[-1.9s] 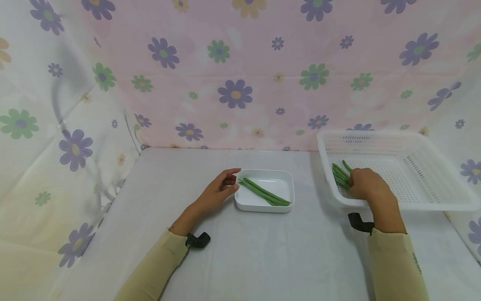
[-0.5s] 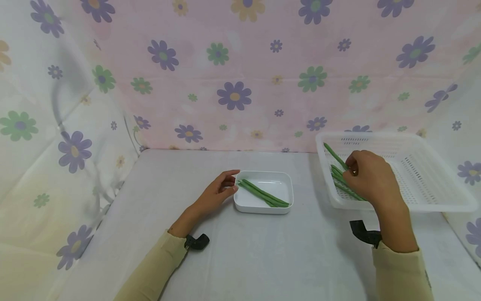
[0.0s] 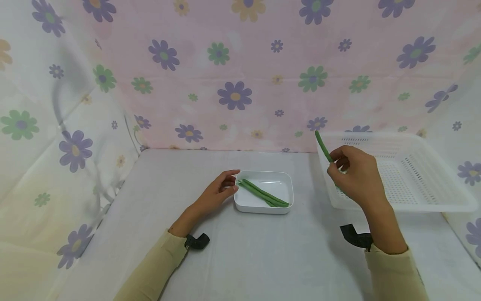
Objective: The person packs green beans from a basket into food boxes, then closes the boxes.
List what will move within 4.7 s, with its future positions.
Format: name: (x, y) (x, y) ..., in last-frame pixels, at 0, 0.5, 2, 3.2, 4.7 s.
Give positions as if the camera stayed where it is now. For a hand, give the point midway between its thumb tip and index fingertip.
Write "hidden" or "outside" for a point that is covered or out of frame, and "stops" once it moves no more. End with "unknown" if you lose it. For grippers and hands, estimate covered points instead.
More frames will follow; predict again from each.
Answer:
green bean: (331, 160) (302, 160) (264, 193) stops
right hand: (326, 162) (298, 165) (265, 193) (289, 172) (332, 165)

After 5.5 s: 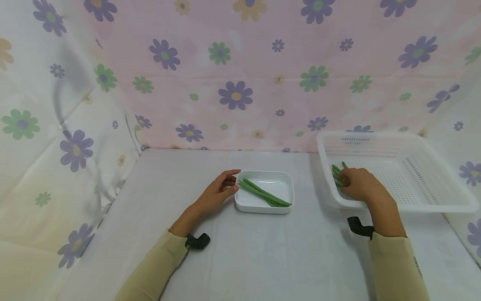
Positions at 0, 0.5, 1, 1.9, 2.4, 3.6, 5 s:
green bean: hidden hidden hidden (350, 187) (351, 180) (316, 164) (266, 179)
right hand: (335, 185) (340, 193) unknown

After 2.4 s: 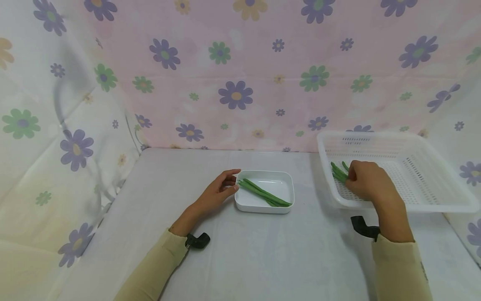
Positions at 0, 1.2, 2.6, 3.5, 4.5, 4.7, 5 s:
green bean: (351, 180) (317, 164) (266, 178) (264, 190) stops
right hand: (344, 181) (313, 167) (262, 183) (263, 191) (278, 183) (287, 177) (302, 170)

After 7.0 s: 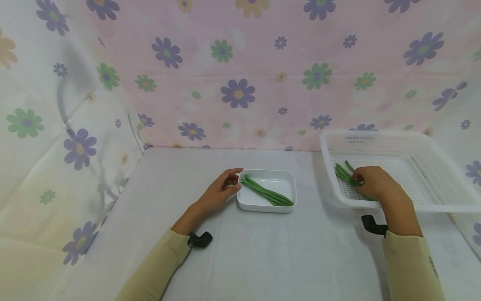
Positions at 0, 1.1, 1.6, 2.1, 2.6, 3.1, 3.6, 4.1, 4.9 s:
green bean: (356, 181) (355, 184) (356, 182) (357, 173) (352, 163) (329, 163) (296, 170) (272, 180) (268, 186)
right hand: (350, 184) (353, 189) (353, 184) (355, 176) (351, 167) (330, 169) (297, 174) (273, 183) (263, 187)

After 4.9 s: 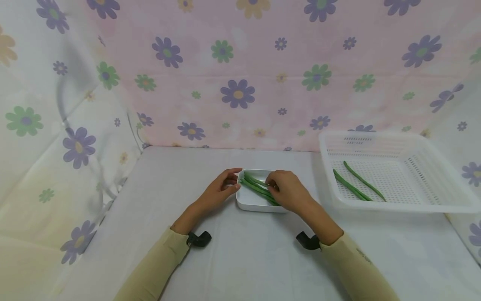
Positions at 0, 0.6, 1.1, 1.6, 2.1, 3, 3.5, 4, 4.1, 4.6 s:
right hand: (262, 187) (262, 190) (271, 183) (296, 169) (324, 161) (343, 170) (346, 181) (346, 190) stops

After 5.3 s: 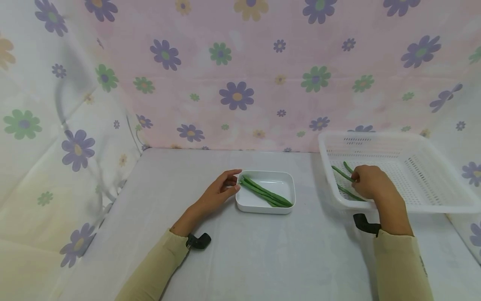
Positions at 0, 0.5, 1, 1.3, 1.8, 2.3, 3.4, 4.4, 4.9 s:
green bean: (352, 180) (353, 172) (350, 162) (337, 160) (315, 162) (290, 169) (266, 187) stops
right hand: (348, 183) (350, 174) (344, 165) (333, 164) (311, 165) (287, 171) (262, 190) (265, 193) (285, 177)

